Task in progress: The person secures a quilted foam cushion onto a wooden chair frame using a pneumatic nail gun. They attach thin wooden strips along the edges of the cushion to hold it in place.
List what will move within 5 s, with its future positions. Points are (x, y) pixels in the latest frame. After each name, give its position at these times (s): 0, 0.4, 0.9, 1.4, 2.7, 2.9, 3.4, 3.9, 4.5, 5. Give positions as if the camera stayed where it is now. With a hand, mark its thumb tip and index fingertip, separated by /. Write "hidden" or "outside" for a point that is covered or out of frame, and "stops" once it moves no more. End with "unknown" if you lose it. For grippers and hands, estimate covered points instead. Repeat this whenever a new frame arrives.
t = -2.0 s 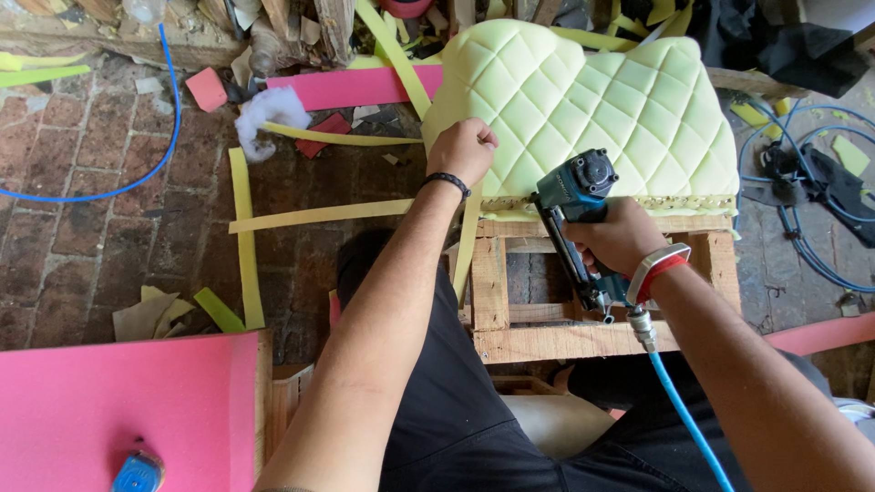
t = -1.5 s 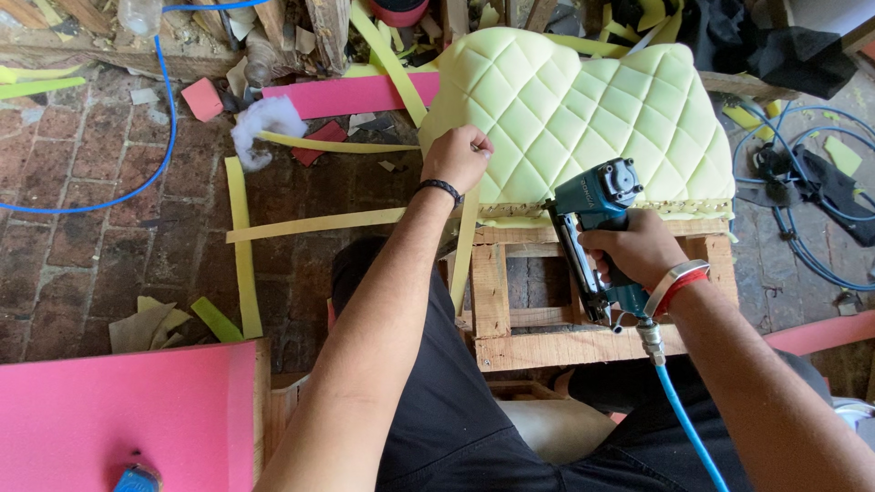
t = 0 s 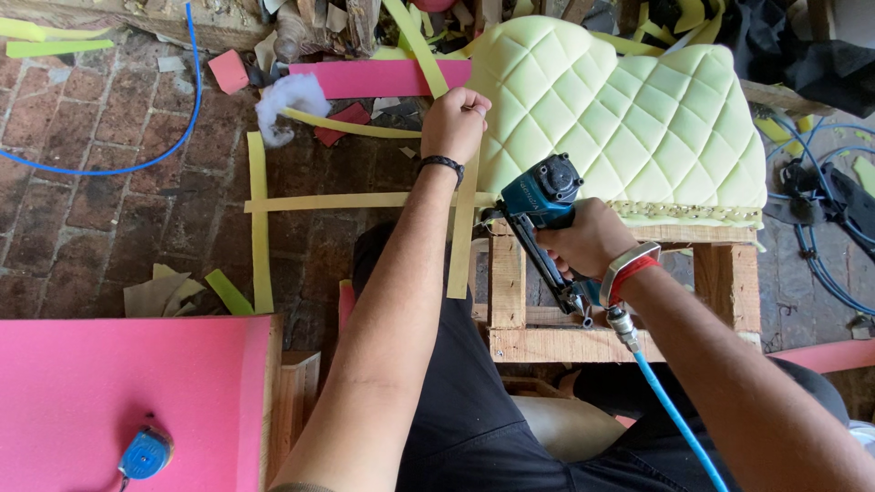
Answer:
blue pneumatic nail gun: (550, 230) (618, 255) outside outside outside stops
wooden chair frame with quilted cushion: (615, 191) (615, 191) (615, 191) (615, 191) (615, 191) (615, 191) (615, 191) (615, 191) (649, 202) (702, 191)
short thin tan strip: (465, 212) (471, 210) (530, 241) (612, 278) (667, 250) (717, 248) (711, 249) (708, 266) (726, 281) outside
left hand: (481, 105)/(485, 107) (484, 110)/(490, 111) (534, 149)/(540, 149) (580, 208)/(591, 208) (612, 213)/(608, 209) (628, 233)/(625, 215) (610, 229)/(606, 232) (576, 232)/(572, 229) (602, 249)/(560, 223) (641, 212)/(634, 204)
right hand: (537, 242)/(548, 248) (599, 265)/(610, 269) outside outside (663, 284)/(662, 277) (691, 265)/(691, 265) (688, 262)/(685, 262) (691, 266)/(669, 270) (711, 269)/(675, 278) outside/(872, 235)

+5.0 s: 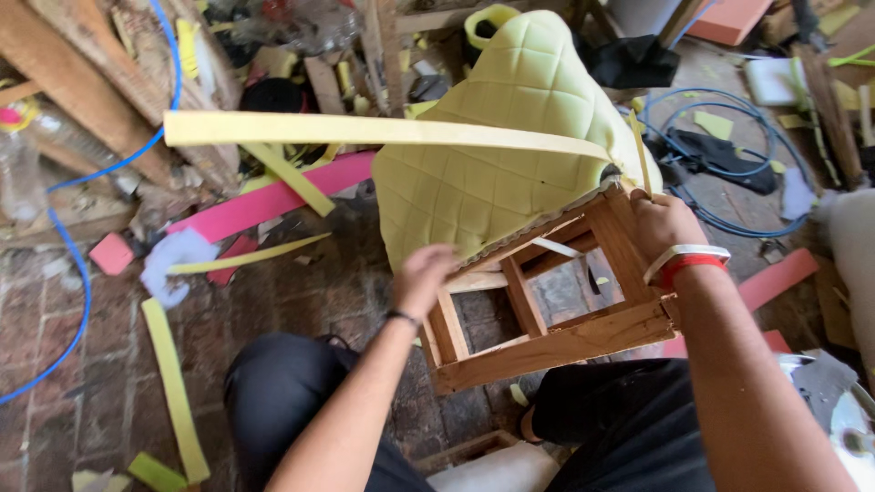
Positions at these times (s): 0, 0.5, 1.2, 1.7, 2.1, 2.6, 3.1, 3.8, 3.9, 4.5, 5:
wooden chair frame with quilted cushion: (526, 212) (542, 201) (461, 271) (460, 260) stops
short thin tan strip: (644, 171) (688, 131) (648, 220) (608, 218) (580, 215) (584, 217) (558, 225) (552, 227) (540, 225) (528, 231) (578, 230)
left hand: (455, 261)/(453, 254) (430, 258)/(426, 267) (380, 313)/(337, 306) (532, 245)/(522, 200) (528, 247)/(519, 204) (528, 246)/(519, 204) (527, 248)/(519, 205) (513, 241)/(514, 206) (506, 239)/(511, 209) (500, 234)/(506, 208) (500, 234)/(507, 205)
right hand: (634, 192)/(635, 209) (679, 153)/(671, 190) (641, 236)/(622, 240) (593, 224)/(599, 213) (581, 226)/(588, 226) (568, 233)/(578, 240) (561, 236)/(568, 231) (551, 239)/(559, 230) (546, 241)/(551, 230) (533, 242)/(535, 233) (561, 235)/(566, 234)

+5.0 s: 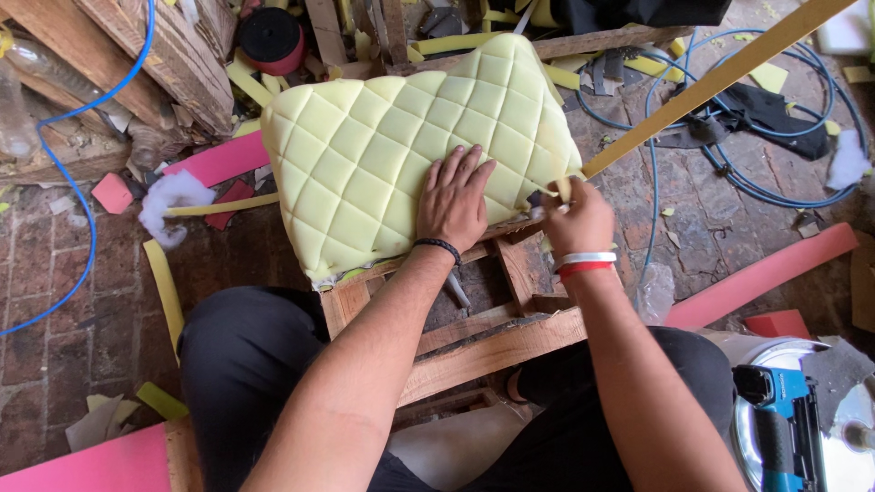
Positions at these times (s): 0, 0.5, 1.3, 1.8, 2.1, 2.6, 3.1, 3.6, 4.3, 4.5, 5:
short thin tan strip: (563, 191) (578, 164) (660, 159) (709, 144) (788, 129) (611, 150) (596, 142) (590, 149) (608, 185) (587, 220) (585, 236)
long thin tan strip: (711, 82) (711, 82) (711, 82) (711, 82) (711, 82) (711, 82) (422, 178) (475, 215) (452, 221) stops
left hand: (476, 191)/(487, 159) (479, 193)/(487, 157) (480, 192)/(488, 159) (483, 191)/(493, 156) (485, 191)/(494, 156) (484, 191)/(494, 155) (497, 132)/(510, 144) (488, 220)/(504, 195) (559, 178)/(552, 171) (559, 180)/(554, 175) (567, 178)/(557, 178)
right hand: (543, 196)/(550, 195) (559, 182)/(568, 186) (622, 175)/(617, 168) (688, 132)/(672, 134) (740, 123)/(730, 118) (589, 159)/(584, 161) (572, 165)/(584, 160) (558, 195)/(584, 154) (621, 198)/(615, 190) (603, 235)/(604, 217) (599, 255)/(598, 233)

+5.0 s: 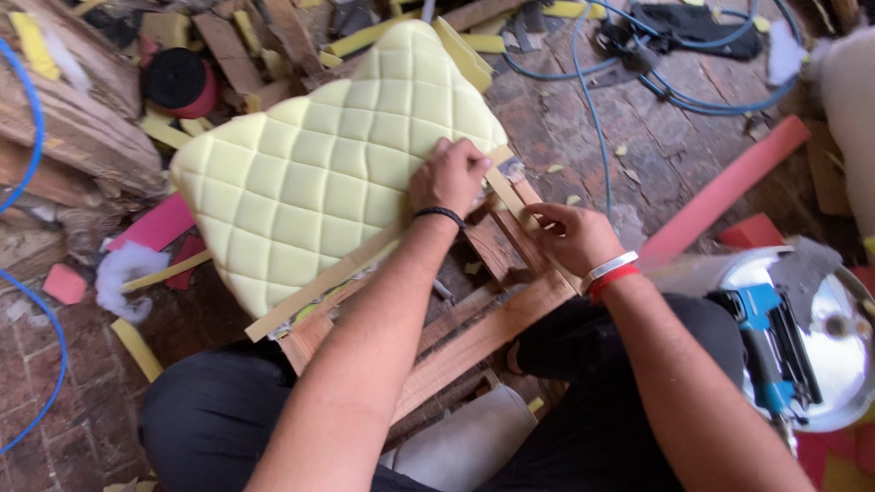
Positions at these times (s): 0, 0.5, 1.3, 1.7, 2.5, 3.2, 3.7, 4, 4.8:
blue pneumatic nail gun: (766, 342) (766, 342) (797, 285) (555, 139) (535, 133) (531, 146) (679, 215) (748, 324) (834, 341)
short thin tan strip: (522, 215) (528, 225) (532, 236) (531, 233) (529, 229) (526, 229) (526, 229) (526, 229) (541, 239)
long thin tan strip: (376, 246) (373, 250) (353, 242) (347, 244) (338, 240) (332, 255) (345, 258) (351, 265) (384, 274)
left hand: (487, 161)/(478, 163) (488, 162)/(478, 166) (487, 162)/(476, 164) (479, 163)/(471, 159) (466, 169)/(466, 156) (439, 185)/(432, 193) (435, 195)/(428, 198) (444, 198)/(434, 198) (588, 303)/(590, 283)
right hand: (538, 232)/(533, 209) (580, 299)/(569, 245) (769, 278)/(794, 268) (544, 156)/(568, 129) (525, 154)/(549, 145) (521, 163)/(539, 150) (653, 215)/(666, 213) (719, 328)/(758, 301) (855, 289)/(791, 285)

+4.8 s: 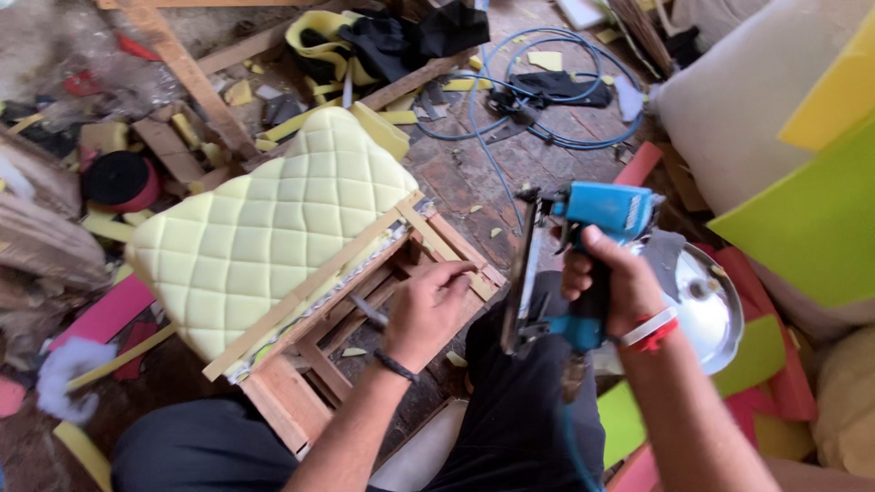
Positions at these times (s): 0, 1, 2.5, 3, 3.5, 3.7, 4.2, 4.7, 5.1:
blue pneumatic nail gun: (581, 260) (630, 290) (612, 293) (611, 286) (633, 256) (505, 196) (407, 182) (408, 184) (402, 177)
short thin tan strip: (440, 249) (438, 248) (418, 265) (420, 270) (422, 267) (421, 265) stops
long thin tan strip: (317, 283) (308, 281) (313, 283) (305, 286) (298, 282) (299, 276) (291, 277) stops
left hand: (466, 279)/(466, 266) (378, 220)/(371, 221) (380, 221)/(370, 221) (379, 219)/(373, 214) (370, 224)/(383, 221) (370, 221)/(381, 217) (373, 223)/(380, 211) (372, 223)/(375, 215) (371, 222)/(375, 216)
right hand: (594, 231)/(574, 239) (607, 284)/(635, 264) (469, 321)/(426, 277) (591, 274)/(622, 263) (619, 259)/(642, 247) (517, 216)/(520, 198) (420, 196)/(444, 186) (424, 198)/(445, 194) (416, 192)/(432, 193)

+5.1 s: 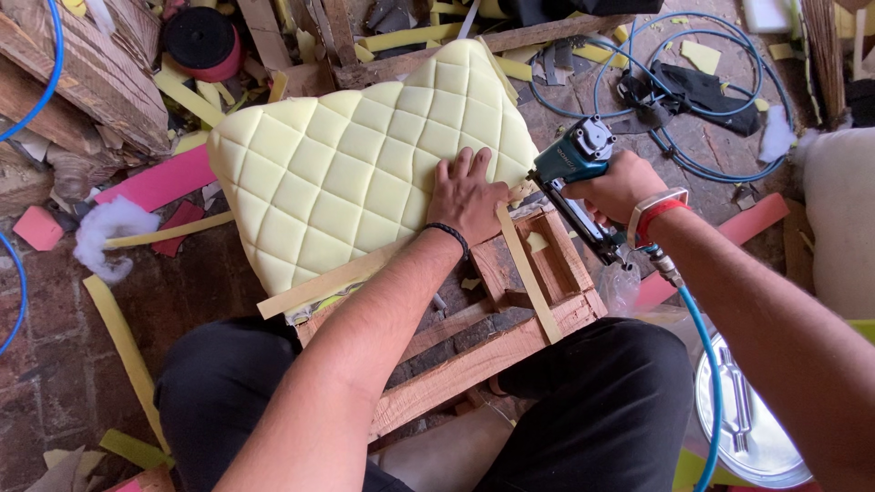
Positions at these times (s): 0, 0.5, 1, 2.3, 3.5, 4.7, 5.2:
blue pneumatic nail gun: (581, 184) (569, 192) (542, 209) (534, 214) (555, 186) (488, 183) (488, 183)
short thin tan strip: (528, 271) (510, 284) (481, 295) (479, 296) (481, 296) (463, 323) (461, 319)
long thin tan strip: (388, 253) (381, 261) (369, 264) (365, 267) (372, 263) (357, 289) (357, 289)
left hand: (494, 209)/(498, 203) (482, 222)/(489, 215) (451, 232)/(468, 219) (459, 233)/(471, 219) (455, 227)/(467, 220) (429, 246)/(426, 244) (427, 241)/(425, 241)
right hand: (566, 196)/(583, 203) (556, 206)/(578, 213) (535, 221)/(562, 220) (528, 224)/(554, 232) (541, 198)/(556, 195) (454, 327)/(454, 294) (490, 402)/(466, 336)

